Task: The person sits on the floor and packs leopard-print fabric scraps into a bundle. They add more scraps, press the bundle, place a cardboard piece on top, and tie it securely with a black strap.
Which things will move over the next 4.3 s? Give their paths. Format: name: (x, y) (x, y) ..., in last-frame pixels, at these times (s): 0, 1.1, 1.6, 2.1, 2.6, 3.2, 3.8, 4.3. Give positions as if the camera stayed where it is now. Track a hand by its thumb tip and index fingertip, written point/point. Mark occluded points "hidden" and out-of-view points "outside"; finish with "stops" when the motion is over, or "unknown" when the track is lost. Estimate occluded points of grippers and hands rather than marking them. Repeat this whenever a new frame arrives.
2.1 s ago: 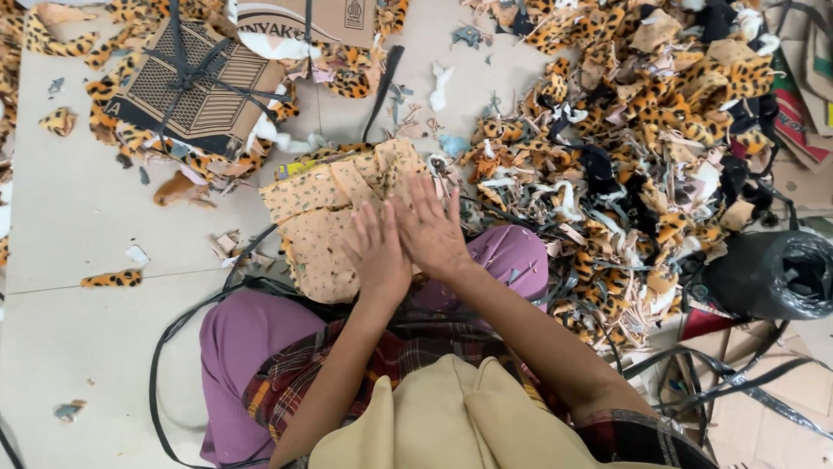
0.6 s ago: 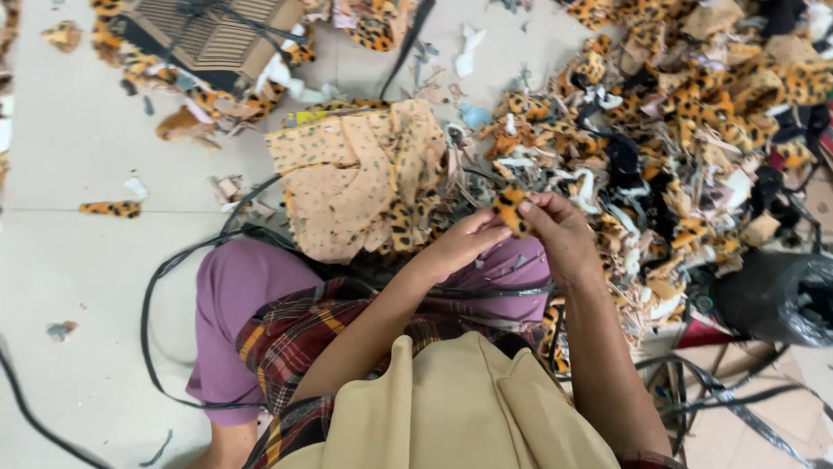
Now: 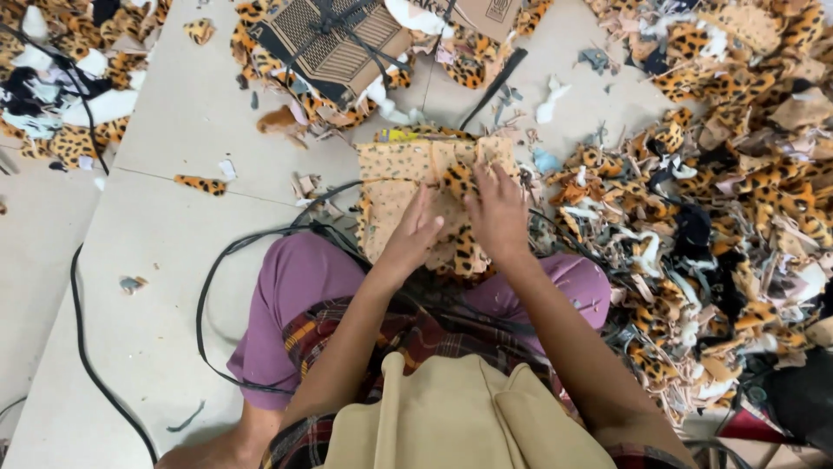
handful of white, blue and beige scraps: (541, 158) (541, 158) (541, 158) (541, 158) (512, 143) (553, 206) (432, 249) (420, 253)
left hand: (446, 215)/(426, 184) (441, 183)/(423, 159) (597, 222)/(578, 196) (530, 190)/(515, 166) (520, 190)/(506, 163) (527, 183)/(553, 187) (397, 224)/(422, 222) (394, 225)/(419, 229)
right hand: (469, 195)/(477, 164) (436, 195)/(430, 160) (582, 230)/(587, 198) (515, 148)/(521, 120) (506, 160)/(494, 144) (562, 173)/(566, 171) (415, 246)/(411, 220) (396, 243)/(392, 233)

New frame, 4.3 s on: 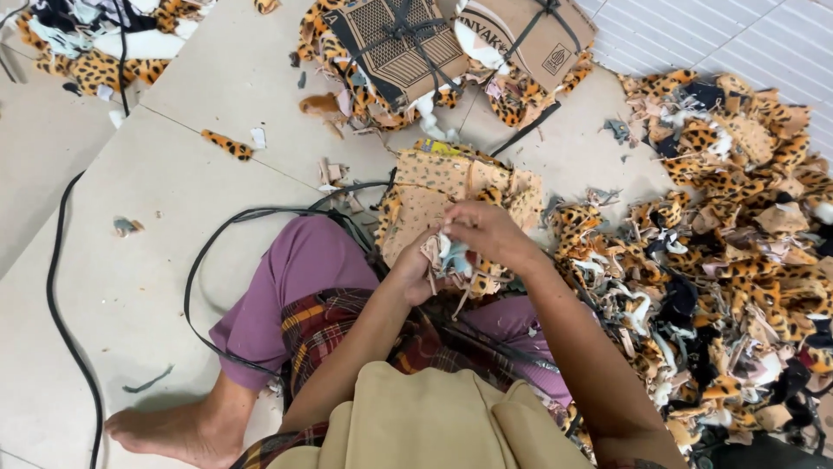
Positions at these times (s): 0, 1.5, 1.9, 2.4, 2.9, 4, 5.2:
handful of white, blue and beige scraps: (448, 258) (421, 219) (420, 219) (421, 220) (429, 224) (429, 228) (433, 230)
left hand: (435, 224)/(455, 235) (400, 193)/(422, 189) (397, 191)/(420, 187) (397, 192)/(420, 188) (406, 195)/(429, 187) (410, 196)/(432, 194) (415, 197)/(434, 195)
right hand: (448, 235)/(445, 225) (492, 201)/(498, 185) (483, 198)/(477, 184) (477, 201)/(478, 222) (446, 231)/(450, 227) (476, 187)/(479, 182) (461, 227)/(464, 223)

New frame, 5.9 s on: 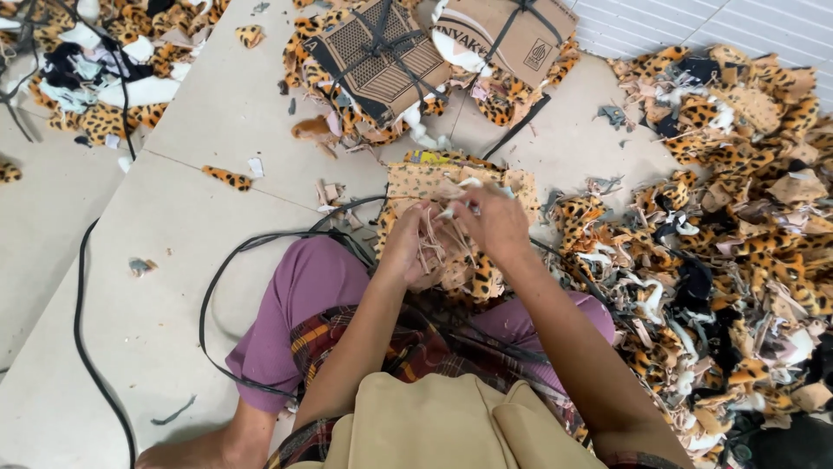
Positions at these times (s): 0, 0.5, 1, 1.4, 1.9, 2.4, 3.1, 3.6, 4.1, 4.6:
handful of white, blue and beige scraps: (436, 231) (463, 214) (482, 208) stops
bunch of leopard-print scraps: hidden hidden hidden hidden hidden (587, 232) (630, 236) (515, 305) (490, 273) (472, 263)
long white fabric strip: hidden hidden hidden hidden hidden hidden hidden (552, 296) (603, 270) (633, 274)
left hand: (417, 207)/(425, 201) (437, 204)/(425, 194) (465, 203)/(454, 179) (465, 208)/(457, 180) (488, 201)/(477, 177) (583, 254)/(573, 224) (588, 236)/(580, 239) (504, 276)/(520, 290) (471, 232)/(495, 248) (442, 229)/(469, 239)
right hand: (455, 208)/(463, 204) (488, 198)/(493, 188) (468, 199)/(468, 176) (466, 203)/(468, 182) (491, 199)/(497, 170) (562, 239)/(579, 214) (631, 245)/(637, 237) (575, 310)/(565, 294) (641, 280)/(646, 275) (498, 250)/(498, 250)

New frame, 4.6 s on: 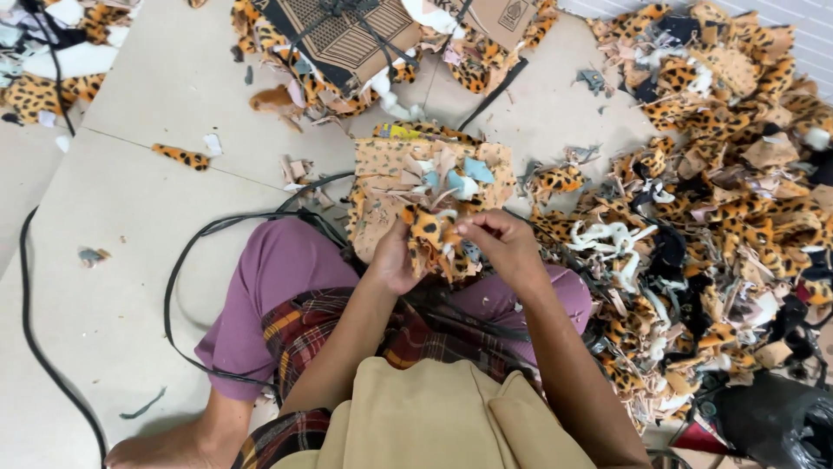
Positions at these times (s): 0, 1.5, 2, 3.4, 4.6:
bunch of leopard-print scraps: (436, 241) (358, 231) (356, 214) (445, 166) (436, 157)
left hand: (406, 207)/(435, 216) (332, 207)/(363, 213) (336, 211)/(357, 213) (418, 177)/(407, 162) (420, 182)/(395, 154)
right hand: (461, 226)/(462, 226) (420, 165)/(423, 166) (436, 171)/(434, 166) (466, 169)/(460, 147) (433, 181)/(432, 156)

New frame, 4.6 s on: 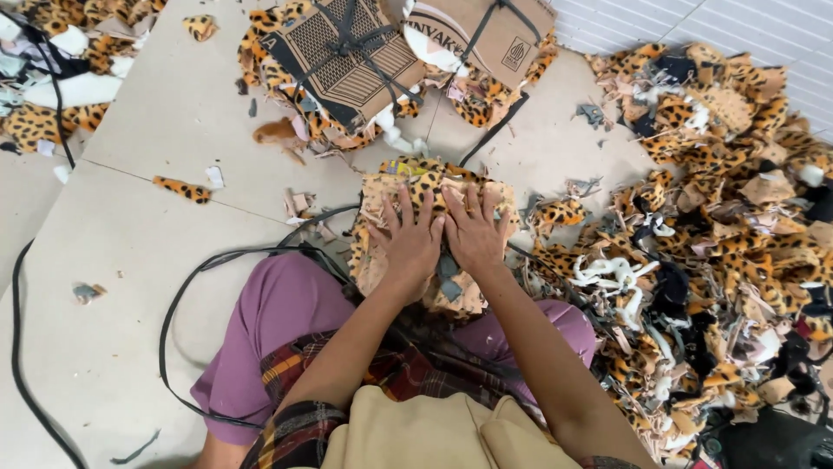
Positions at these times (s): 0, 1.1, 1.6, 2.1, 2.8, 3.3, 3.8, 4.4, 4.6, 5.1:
orange leopard-print fabric piece: hidden hidden hidden (584, 221) (613, 271) (531, 304) (455, 236) hidden hidden hidden
left hand: (433, 215)/(409, 188) (489, 225)/(482, 196) (583, 263)/(574, 241) (568, 256)/(559, 234) (604, 288)/(573, 268) (502, 291)/(501, 276) (440, 241)/(404, 205) (453, 229)/(447, 199) (453, 230)/(448, 199) (448, 227)/(441, 200)
right hand: (446, 215)/(446, 189) (494, 219)/(498, 188) (571, 248)/(577, 226) (573, 235)/(575, 219) (609, 275)/(618, 249) (537, 286)/(516, 268) (474, 226)/(483, 199) (457, 205)/(463, 181) (460, 206)/(464, 180) (463, 211)/(469, 182)

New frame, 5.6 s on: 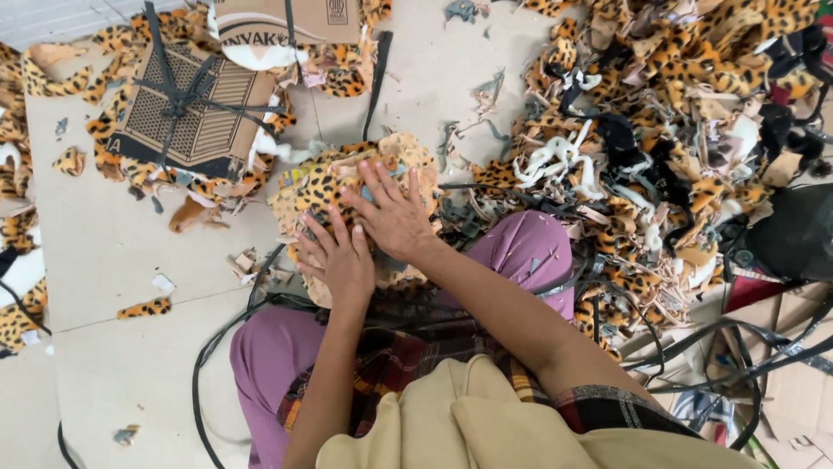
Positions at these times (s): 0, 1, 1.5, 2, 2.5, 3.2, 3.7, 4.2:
cardboard piece with red logo: hidden (831, 355) (831, 354) (719, 298) (638, 232) (610, 212) (385, 236) (368, 230)
plain brown cardboard piece: hidden outside outside (778, 381) (666, 298) hidden hidden hidden
black plastic strap: (742, 352) (742, 352) (742, 352) (699, 299) (678, 270) (663, 309) stops
left hand: (353, 226)/(330, 207) (704, 338)/(721, 305) (663, 328)/(677, 301) (666, 280)/(656, 283) (576, 245)/(574, 226) (518, 249)/(510, 221) (329, 299)/(306, 281) (372, 245)/(345, 219)
right hand: (358, 215)/(342, 186) (715, 344)/(760, 327) (730, 354)/(766, 338) (654, 352)/(661, 322) (623, 401)/(618, 383) (668, 233)/(681, 231) (437, 190)/(444, 178) (377, 225)/(361, 200)

